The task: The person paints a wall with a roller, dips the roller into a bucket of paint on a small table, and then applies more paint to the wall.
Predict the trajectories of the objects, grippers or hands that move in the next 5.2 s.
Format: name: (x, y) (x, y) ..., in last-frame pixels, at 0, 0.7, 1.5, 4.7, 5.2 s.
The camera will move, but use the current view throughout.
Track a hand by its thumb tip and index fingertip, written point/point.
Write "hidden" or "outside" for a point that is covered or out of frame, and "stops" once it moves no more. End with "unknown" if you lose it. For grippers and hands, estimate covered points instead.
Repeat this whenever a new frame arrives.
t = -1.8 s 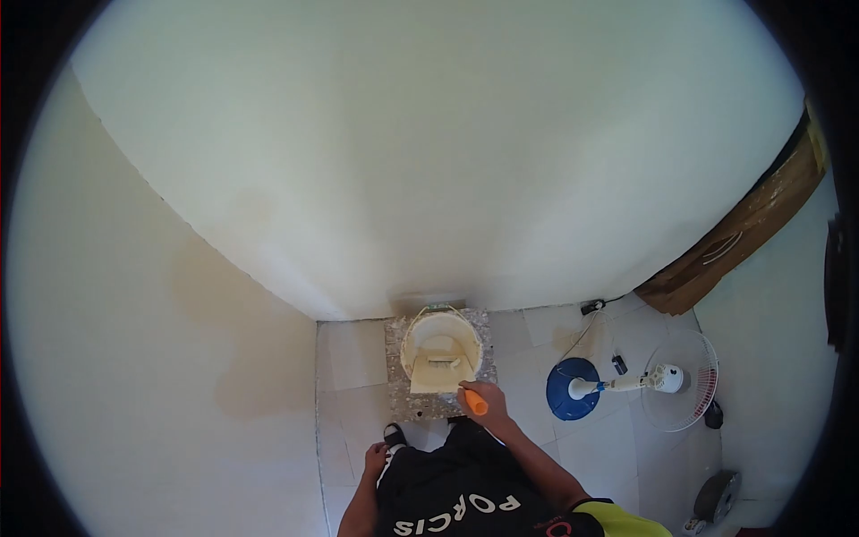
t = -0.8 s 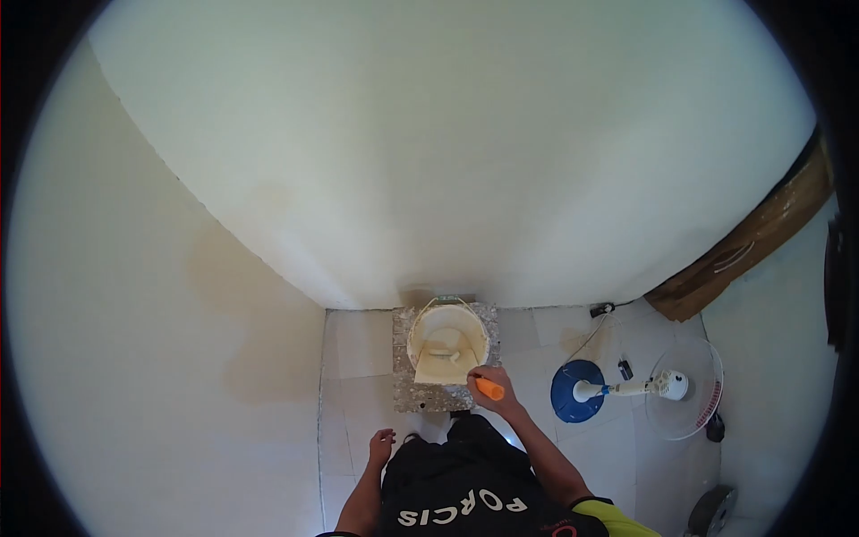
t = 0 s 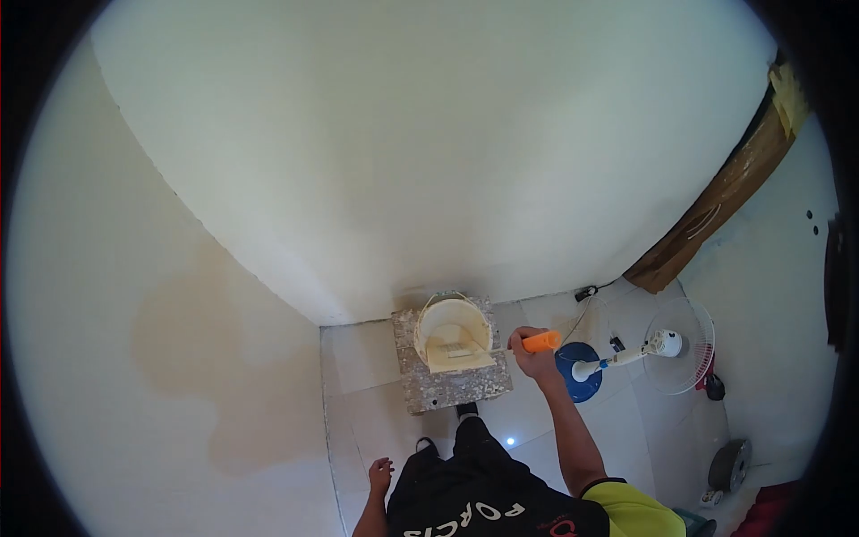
long paint roller with orange handle: (499, 350) (577, 428) (691, 536) hidden hidden
left hand: (385, 463)/(385, 459) (437, 458)/(438, 448) (569, 518)/(574, 509) unknown
right hand: (508, 341)/(510, 348) (610, 454)/(600, 453) outside unknown

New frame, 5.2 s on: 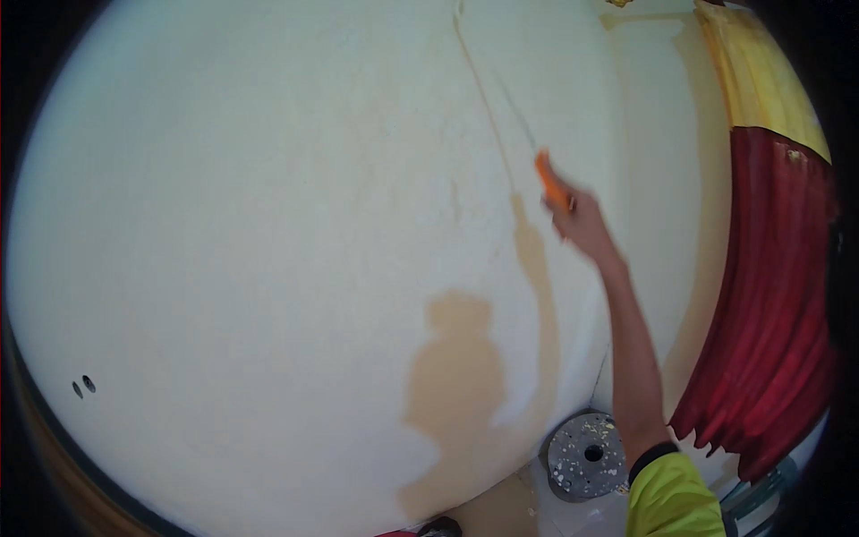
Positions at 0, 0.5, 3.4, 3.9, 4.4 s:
long paint roller with orange handle: hidden (421, 451) hidden hidden (384, 477)

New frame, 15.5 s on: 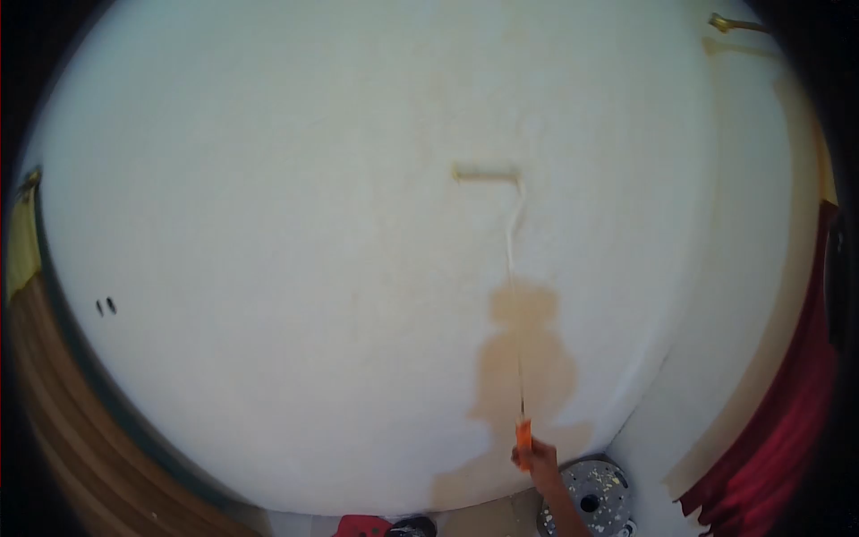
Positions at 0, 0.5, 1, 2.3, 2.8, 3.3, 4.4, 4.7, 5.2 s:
long paint roller with orange handle: hidden hidden (409, 328) (345, 353) (440, 374) (454, 387) (509, 295) (495, 346) (520, 434)

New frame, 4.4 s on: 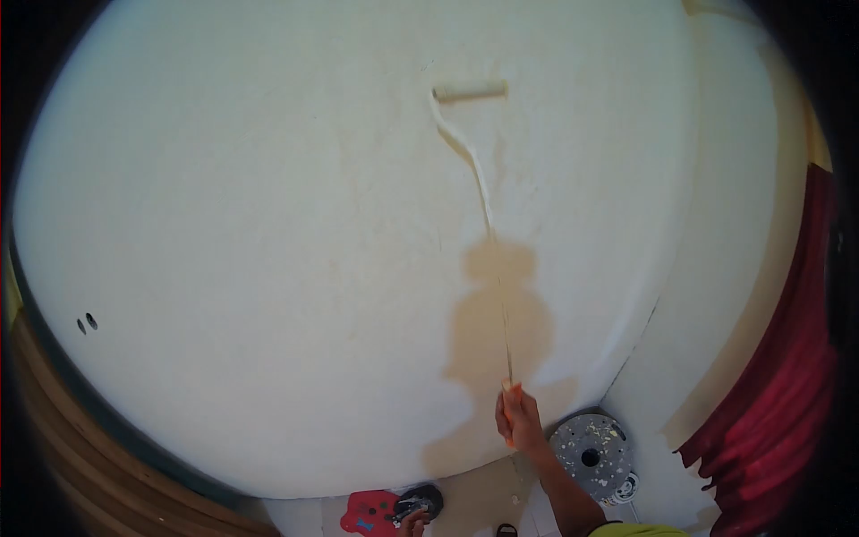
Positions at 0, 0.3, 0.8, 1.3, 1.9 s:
long paint roller with orange handle: (493, 252) (482, 307) (516, 395) (536, 409) (556, 331)
left hand: (418, 522)/(419, 514) (393, 529)/(391, 520) (393, 536)/(397, 529) (422, 536)/(423, 528) (529, 502)/(529, 494)
right hand: (508, 391)/(502, 412) (485, 433)/(480, 452) (532, 505)/(542, 506) (526, 507)/(530, 509) (571, 431)/(556, 441)

